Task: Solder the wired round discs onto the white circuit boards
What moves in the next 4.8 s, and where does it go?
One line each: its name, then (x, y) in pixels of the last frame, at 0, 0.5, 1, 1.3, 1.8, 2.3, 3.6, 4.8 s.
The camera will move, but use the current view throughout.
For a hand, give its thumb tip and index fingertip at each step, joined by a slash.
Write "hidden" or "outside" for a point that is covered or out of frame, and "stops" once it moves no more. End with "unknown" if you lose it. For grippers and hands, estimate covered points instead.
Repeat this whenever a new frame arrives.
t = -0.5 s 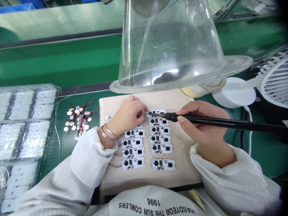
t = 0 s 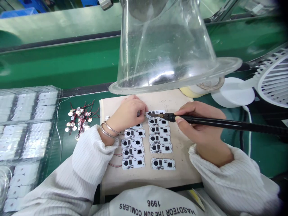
black soldering iron: (210, 122) (206, 123) (206, 123) (215, 122) (222, 122) (224, 121) (209, 126) (208, 125)
left hand: (141, 115)/(141, 119) (142, 115)/(142, 118) (142, 115)/(142, 118) (142, 115)/(142, 118) (144, 113)/(145, 116) (143, 111)/(145, 112) (141, 115)/(141, 118) (142, 115)/(142, 118)
right hand: (175, 117)/(177, 117) (173, 117)/(174, 117) (173, 118)/(175, 117) (180, 116)/(183, 117) (186, 115)/(189, 116) (189, 113)/(191, 115) (175, 119)/(178, 118) (175, 119)/(178, 118)

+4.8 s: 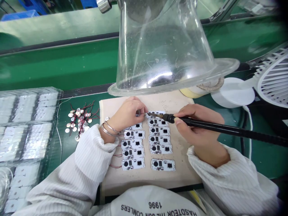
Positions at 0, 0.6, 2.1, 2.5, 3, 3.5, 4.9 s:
black soldering iron: (207, 125) (216, 126) (196, 140) (203, 139) (214, 140) (211, 141) (211, 140)
round disc with red and black wires: hidden hidden (117, 127) (158, 134) (152, 139) (158, 134) (160, 134)
left hand: (142, 116)/(141, 118) (141, 118)/(140, 114) (120, 128)/(112, 122) (165, 138)/(153, 132) (164, 142)/(156, 136) (162, 136)/(161, 135) (163, 138)/(160, 140)
right hand: (174, 119)/(177, 118) (186, 119)/(191, 120) (170, 127)/(166, 122) (164, 134)/(174, 128) (170, 130)/(184, 124) (168, 131)/(180, 125) (169, 131)/(176, 119)

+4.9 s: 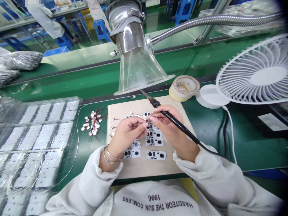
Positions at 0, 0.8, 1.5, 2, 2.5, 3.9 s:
black soldering iron: (176, 122) (177, 125) (176, 127) (189, 115) (191, 119) (182, 125)
left hand: (148, 124)/(148, 127) (146, 119)/(150, 125) (151, 121)/(149, 123) (142, 121)/(141, 122) stops
right hand: (151, 119)/(156, 111) (151, 120)/(155, 117) (152, 119)/(155, 118) (167, 109)/(162, 103) (173, 117)/(173, 117) (165, 125)/(163, 122)

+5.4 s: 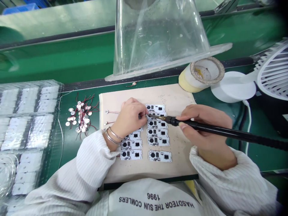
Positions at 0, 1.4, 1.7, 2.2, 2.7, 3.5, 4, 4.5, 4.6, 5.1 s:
black soldering iron: (210, 129) (226, 129) (210, 137) (188, 142) (196, 139) (195, 150) (225, 143) (234, 143) (231, 144) (217, 146)
left hand: (142, 116)/(144, 119) (47, 112)/(49, 111) (76, 122)/(71, 115) (145, 137)/(136, 126) (149, 138)/(139, 128) (154, 131)/(152, 130) (146, 127)/(146, 130) (142, 125)/(144, 129) stops
right hand: (179, 124)/(179, 122) (195, 118)/(205, 118) (179, 127)/(172, 112) (147, 136)/(161, 129) (153, 133)/(172, 122) (157, 130)/(163, 135) (187, 126)/(185, 118) (199, 129)/(203, 129) (198, 131)/(202, 131) (184, 136)/(186, 136)

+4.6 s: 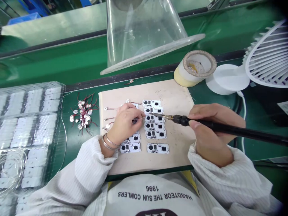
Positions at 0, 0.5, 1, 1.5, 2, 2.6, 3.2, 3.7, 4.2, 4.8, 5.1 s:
black soldering iron: (218, 127) (206, 132) (201, 132) (200, 132) (202, 132) (202, 132) (200, 132) (199, 133) (209, 131) (214, 131) (211, 130)
left hand: (140, 119)/(142, 123) (140, 119)/(142, 123) (140, 119)/(142, 122) (140, 119)/(142, 122) (140, 119)/(141, 123) (140, 119)/(142, 122) (141, 119)/(143, 122) (141, 119)/(143, 122) (141, 119)/(142, 122) (140, 111)/(141, 113) (141, 110)/(142, 112)
right hand: (190, 120)/(192, 118) (177, 126)/(179, 125) (172, 126)/(173, 126) (169, 125)/(172, 125) (173, 126)/(174, 125) (172, 125)/(174, 125) (169, 124)/(172, 125) (169, 125)/(171, 125) (177, 123)/(181, 123) (182, 122)/(186, 122) (179, 121)/(183, 120)

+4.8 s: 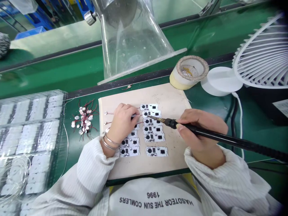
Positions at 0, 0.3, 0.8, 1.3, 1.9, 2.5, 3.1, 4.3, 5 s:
black soldering iron: (206, 133) (204, 132) (198, 130) (193, 128) (190, 127) (197, 127) (197, 128) (178, 129) (194, 122)
round disc with red and black wires: hidden hidden hidden hidden hidden hidden hidden (122, 123) (149, 126)
left hand: (138, 115)/(139, 117) (139, 114)/(140, 116) (140, 116)/(141, 119) (139, 116)/(139, 118) (139, 116)/(139, 118) (139, 115)/(139, 119) (79, 111)/(83, 110) (124, 122)/(121, 120) (151, 128)/(145, 123)
right hand: (177, 125)/(180, 125) (175, 124)/(178, 123) (171, 123)/(174, 122) (165, 120)/(167, 120) (163, 120)/(166, 120) (169, 119)/(171, 119) (173, 121)/(179, 121) (155, 124)/(154, 119) (162, 118)/(171, 106)

